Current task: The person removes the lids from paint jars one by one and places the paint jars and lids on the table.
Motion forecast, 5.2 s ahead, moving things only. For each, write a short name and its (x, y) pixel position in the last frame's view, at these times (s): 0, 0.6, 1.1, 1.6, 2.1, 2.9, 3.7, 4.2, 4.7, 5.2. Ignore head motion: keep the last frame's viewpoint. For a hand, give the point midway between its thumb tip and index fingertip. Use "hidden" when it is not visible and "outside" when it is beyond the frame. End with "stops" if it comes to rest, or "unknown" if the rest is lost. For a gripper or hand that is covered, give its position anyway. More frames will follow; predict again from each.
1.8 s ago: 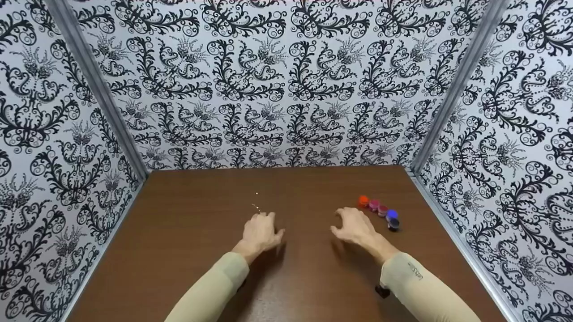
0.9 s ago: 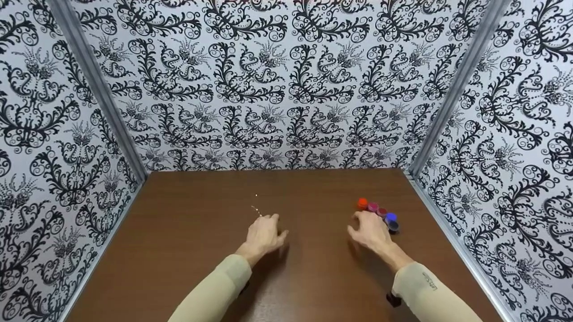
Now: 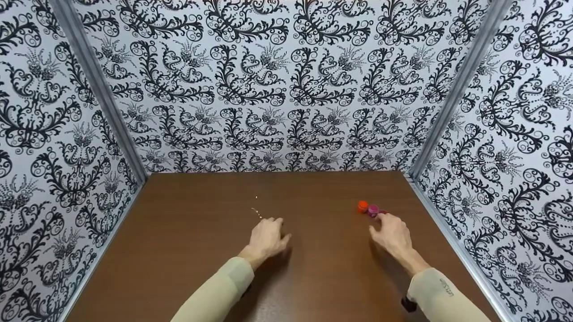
small jar of black paint: (393, 231) (393, 231) (393, 231) (395, 231) (395, 231) (395, 230) (397, 228) (388, 225) (377, 225) (367, 222)
round black paint jar lid: (394, 228) (394, 228) (394, 228) (396, 228) (395, 228) (395, 227) (397, 226) (388, 224) (378, 223) (368, 219)
left hand: (287, 233) (293, 232) (301, 234) (311, 236) (318, 241) (325, 244) (328, 241) (334, 235) (342, 231) (345, 229)
right hand: (375, 227) (388, 230) (393, 230) (396, 233) (395, 236) (394, 232) (396, 230) (388, 228) (377, 228) (366, 226)

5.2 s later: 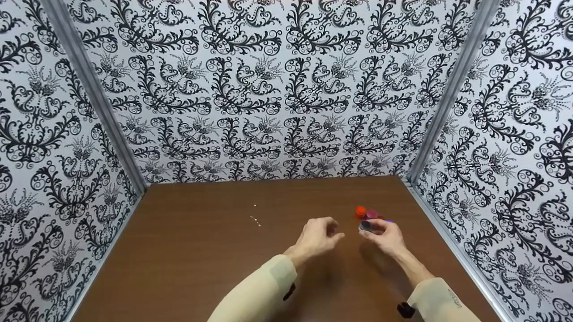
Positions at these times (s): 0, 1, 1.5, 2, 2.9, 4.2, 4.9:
small jar of black paint: (364, 227) (338, 222) (331, 221) (323, 221) (308, 217) (303, 214) (303, 213)
round black paint jar lid: (365, 224) (339, 219) (331, 218) (322, 217) (307, 215) (302, 211) (302, 210)
left hand: (343, 235) (337, 225) (333, 223) (327, 222) (311, 219) (307, 214) (306, 212)
right hand: (364, 231) (339, 226) (332, 226) (324, 226) (309, 224) (301, 219) (301, 219)

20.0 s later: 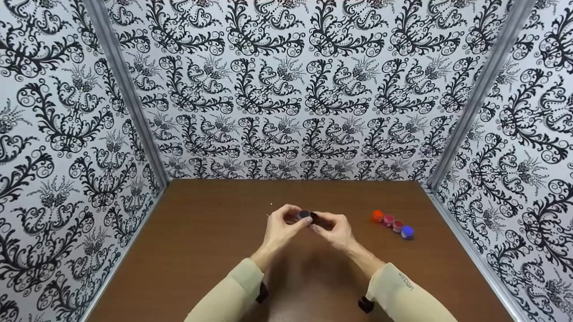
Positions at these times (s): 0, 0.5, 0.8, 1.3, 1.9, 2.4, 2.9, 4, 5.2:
small jar of black paint: (312, 218) (310, 217) (307, 219) (301, 220) (293, 223) (288, 225) stops
round black paint jar lid: (304, 214) (294, 215) (283, 216) (272, 218) (261, 222) (256, 226) (255, 226) hidden (256, 226)
left hand: (308, 218) (298, 220) (288, 220) (276, 223) (266, 227) (258, 230) (257, 230) (266, 227) (296, 236)
right hand: (311, 223) (311, 222) (307, 224) (301, 225) (294, 228) (288, 231) (288, 230) (297, 228) (326, 234)

